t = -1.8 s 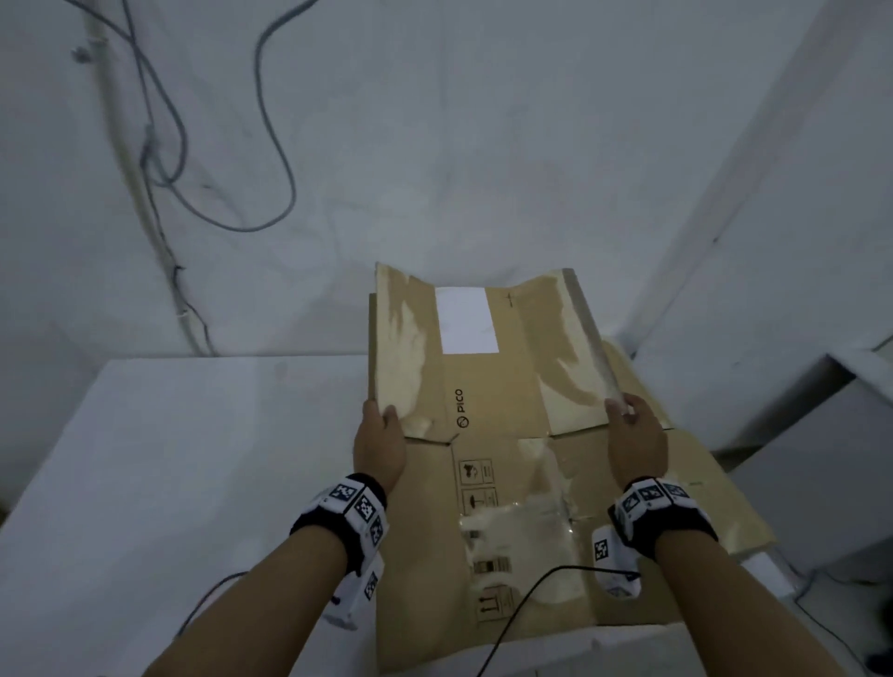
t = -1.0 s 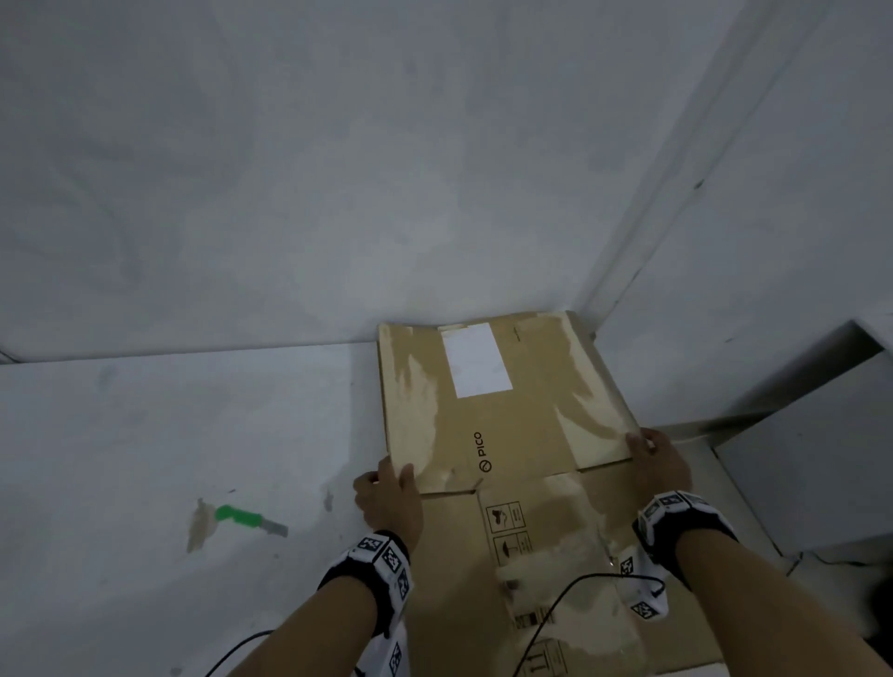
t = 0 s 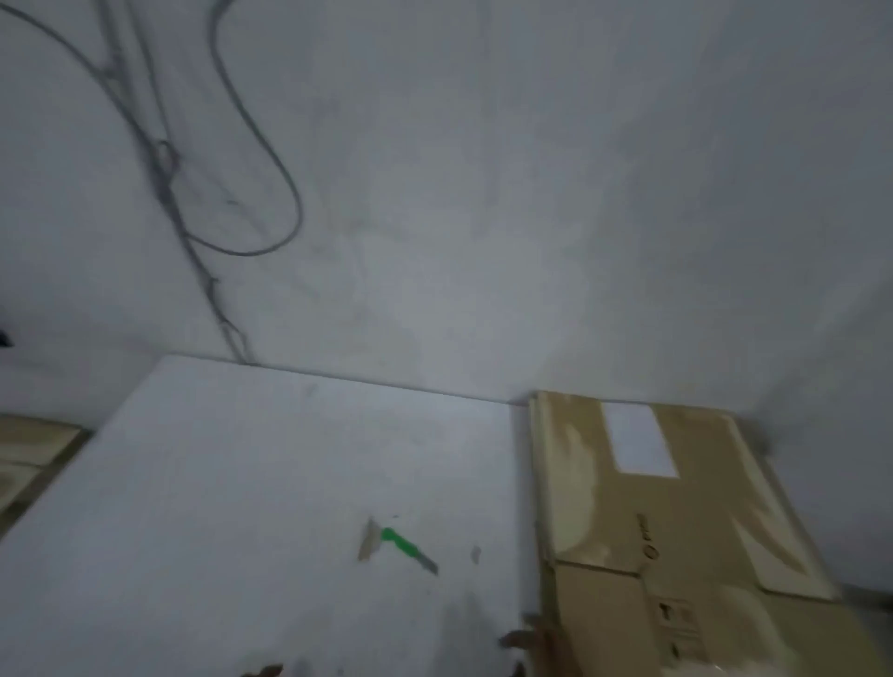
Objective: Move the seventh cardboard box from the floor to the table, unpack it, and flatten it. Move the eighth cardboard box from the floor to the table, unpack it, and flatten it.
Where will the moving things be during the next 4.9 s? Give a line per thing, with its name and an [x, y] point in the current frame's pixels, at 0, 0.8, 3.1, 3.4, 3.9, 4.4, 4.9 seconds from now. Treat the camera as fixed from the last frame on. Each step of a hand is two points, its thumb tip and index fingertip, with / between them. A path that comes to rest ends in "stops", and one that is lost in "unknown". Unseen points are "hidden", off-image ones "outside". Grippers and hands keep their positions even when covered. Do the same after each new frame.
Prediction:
cardboard box with battery mark: [31, 454] [31, 454] outside outside outside outside [42, 404]

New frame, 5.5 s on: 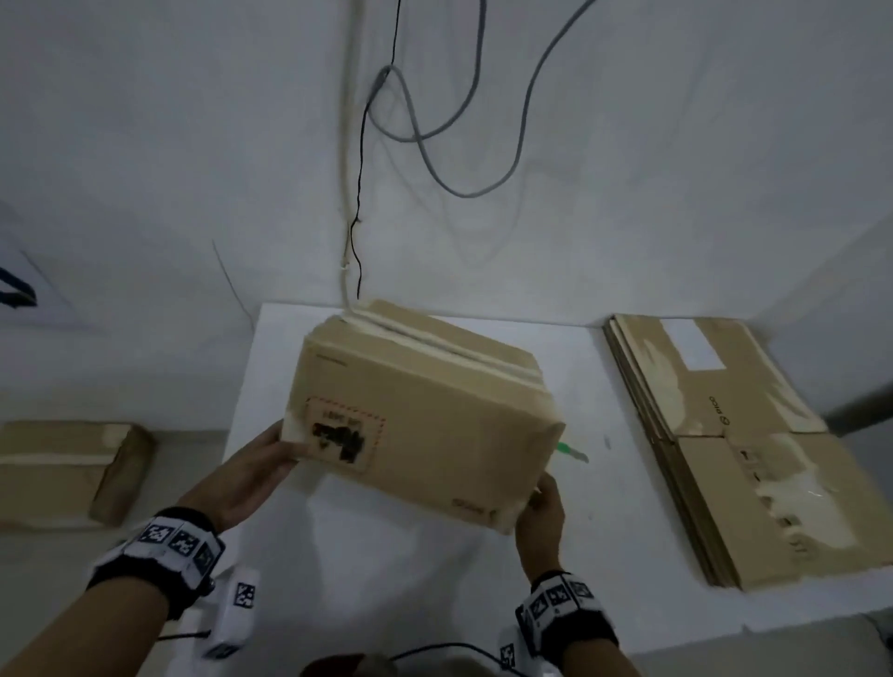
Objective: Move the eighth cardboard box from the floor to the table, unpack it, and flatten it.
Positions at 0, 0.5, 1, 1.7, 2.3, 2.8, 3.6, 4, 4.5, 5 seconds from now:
cardboard box with battery mark: [423, 416] [418, 434] [425, 434] [402, 447] [400, 455] [396, 449] [402, 435] [410, 439] [403, 409] [401, 411]
green-handled knife: [571, 451] [571, 451] [552, 470] [409, 358] [356, 357] [352, 370] [491, 465] [524, 488] [537, 442] [552, 446]
left hand: [313, 450]/[317, 424] [277, 392]/[244, 388] [325, 395]/[296, 405] [328, 390]/[304, 383] [328, 388]/[302, 381] [326, 387]/[303, 384] [323, 394]/[298, 391] [327, 392]/[305, 369] [494, 467]/[477, 430] [509, 466]/[483, 436]
right hand: [522, 489]/[510, 472] [549, 469]/[561, 434] [549, 488]/[554, 480] [405, 348]/[408, 362] [344, 353]/[347, 356] [361, 371]/[364, 382] [478, 470]/[490, 476] [510, 486]/[519, 494] [525, 439]/[522, 440] [530, 437]/[533, 442]

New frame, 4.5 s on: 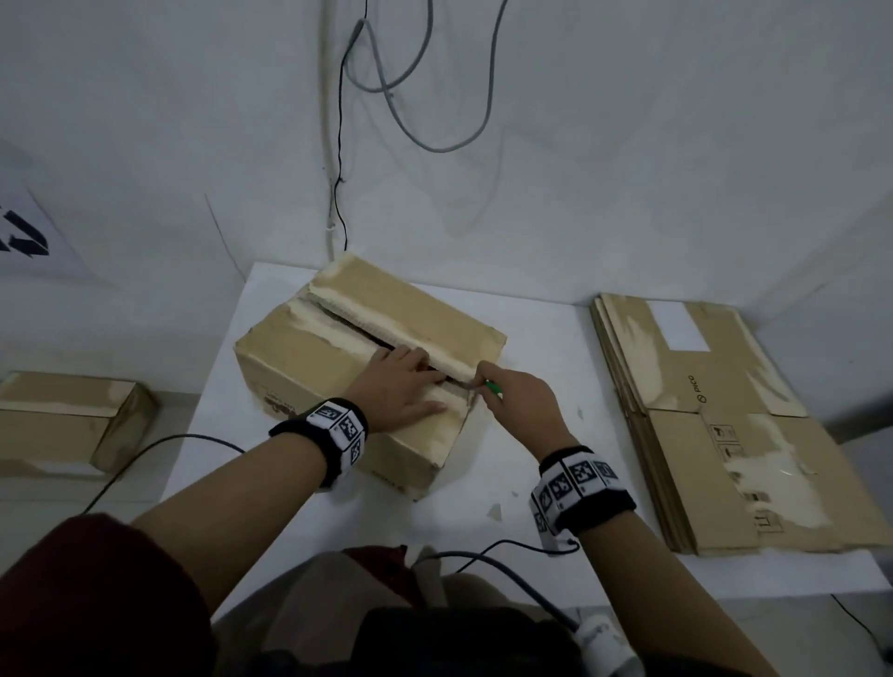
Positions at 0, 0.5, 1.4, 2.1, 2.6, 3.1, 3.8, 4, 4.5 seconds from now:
cardboard box with battery mark: [370, 356] [368, 358] [361, 363] [358, 369] [359, 367] [404, 370] [365, 384] stops
green-handled knife: [491, 388] [504, 391] [510, 409] [493, 423] [523, 398] [531, 378] [504, 384] [494, 370] [499, 353]
left hand: [446, 406]/[438, 378] [462, 408]/[442, 382] [463, 419]/[438, 383] [449, 376]/[414, 372] [448, 364]/[425, 375] [414, 376]/[414, 338] [455, 426]/[420, 371] [453, 431]/[443, 363] [451, 435]/[454, 368]
right hand: [481, 386]/[479, 387] [485, 383]/[487, 387] [512, 411]/[503, 408] [475, 419]/[484, 426] [515, 394]/[522, 406] [511, 373]/[513, 378] [501, 393]/[505, 406] [502, 375]/[502, 384] [489, 364]/[478, 365]

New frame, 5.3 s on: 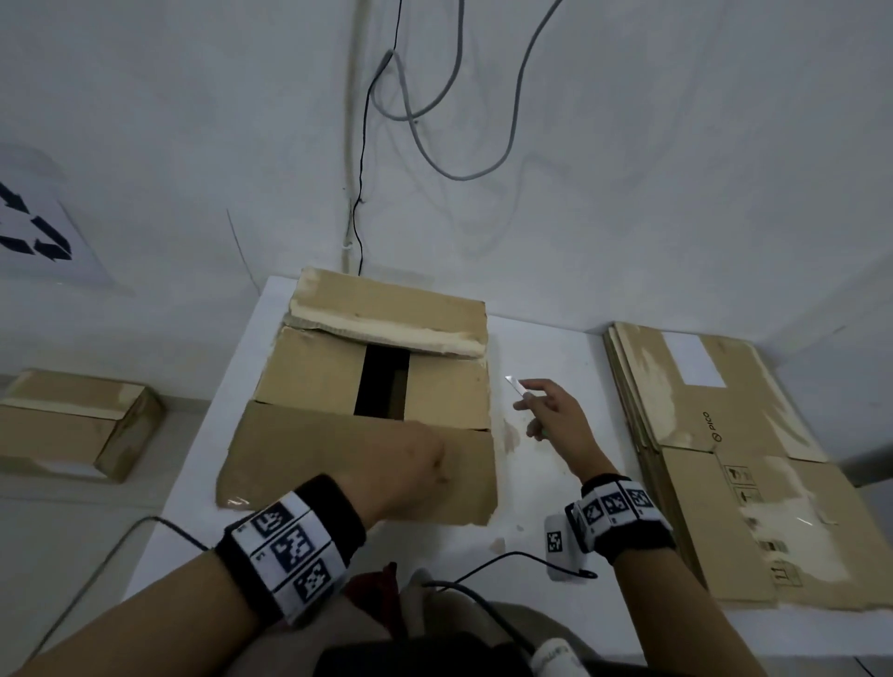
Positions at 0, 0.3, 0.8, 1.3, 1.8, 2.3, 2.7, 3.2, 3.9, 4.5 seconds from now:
cardboard box with battery mark: [374, 398] [375, 392] [391, 391] [379, 387] [374, 380] [396, 388] [378, 390] [378, 403] [367, 384] [382, 364]
green-handled knife: [520, 389] [521, 386] [506, 370] [502, 361] [524, 351] [524, 423] hidden hidden [536, 438] [536, 438]
left hand: [459, 457]/[434, 456] [433, 466]/[434, 430] [456, 331]/[453, 334] [450, 350]/[455, 344] [440, 334]/[441, 331] [440, 261]/[446, 267] [371, 298]/[344, 257] [373, 331]/[343, 271] [221, 329]/[191, 292] [273, 381]/[279, 350]
right hand: [526, 390]/[519, 385] [507, 380]/[500, 378] [487, 366]/[494, 373] [487, 359]/[490, 364] [531, 352]/[530, 362] [523, 425]/[517, 428] [497, 336]/[502, 319] [396, 357]/[444, 287] [522, 386]/[532, 349] [425, 458]/[450, 442]

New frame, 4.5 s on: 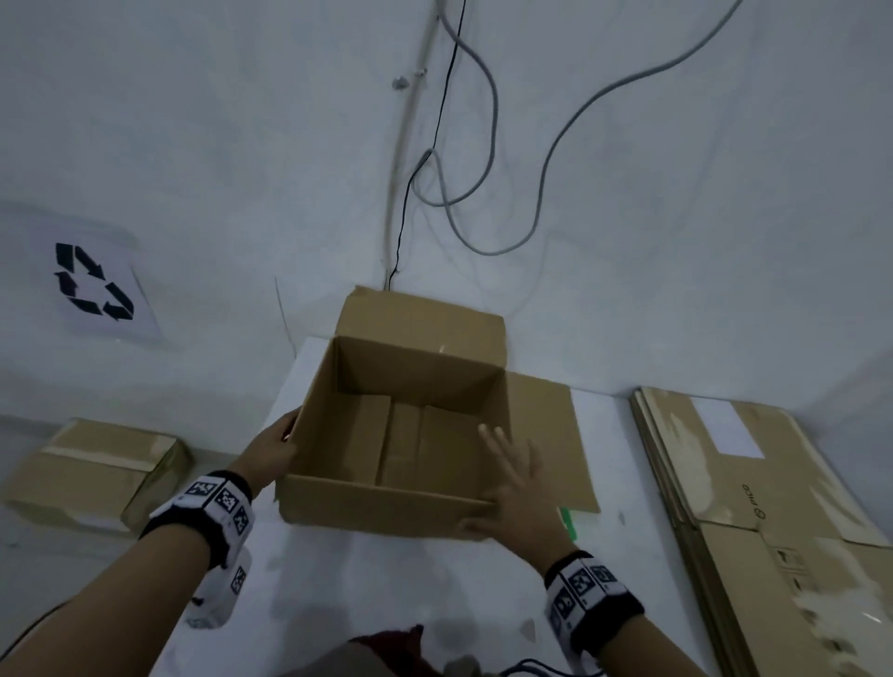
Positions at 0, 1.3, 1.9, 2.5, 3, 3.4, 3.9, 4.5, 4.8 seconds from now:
cardboard box with battery mark: [412, 426] [460, 459] [454, 451] [448, 439] [442, 443] [443, 481] [475, 534] [468, 481] [455, 457]
left hand: [308, 441]/[315, 410] [486, 435]/[470, 382] [375, 348]/[384, 384] [415, 322]/[400, 311] [410, 406]/[425, 424] [372, 521]/[362, 566] [459, 549]/[422, 493] [412, 445]/[402, 463] [403, 412]/[400, 435]
right hand: [453, 525]/[478, 508] [514, 450]/[509, 476] [495, 479]/[497, 473] [494, 486]/[487, 477] [493, 478]/[488, 472] [495, 472]/[498, 467] [519, 552]/[551, 476] [520, 465]/[529, 420] [509, 431]/[516, 391]

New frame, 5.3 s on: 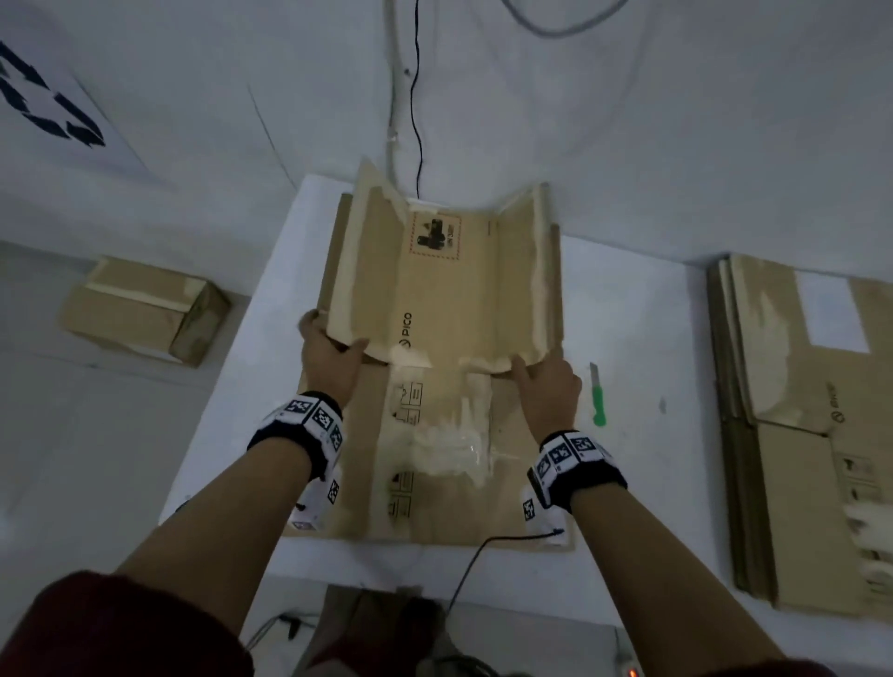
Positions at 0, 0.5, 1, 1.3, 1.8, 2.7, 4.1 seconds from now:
left hand: [363, 343]/[322, 313] [408, 464]/[409, 419] [409, 463]/[405, 417] [405, 448]/[404, 413] [429, 328]/[422, 296] [431, 238]/[419, 213] [354, 403]/[327, 369]
right hand: [513, 354]/[537, 350] [461, 459]/[468, 418] [459, 461]/[476, 418] [458, 455]/[474, 413] [454, 328]/[473, 297] [465, 248]/[493, 219] [514, 418]/[540, 396]

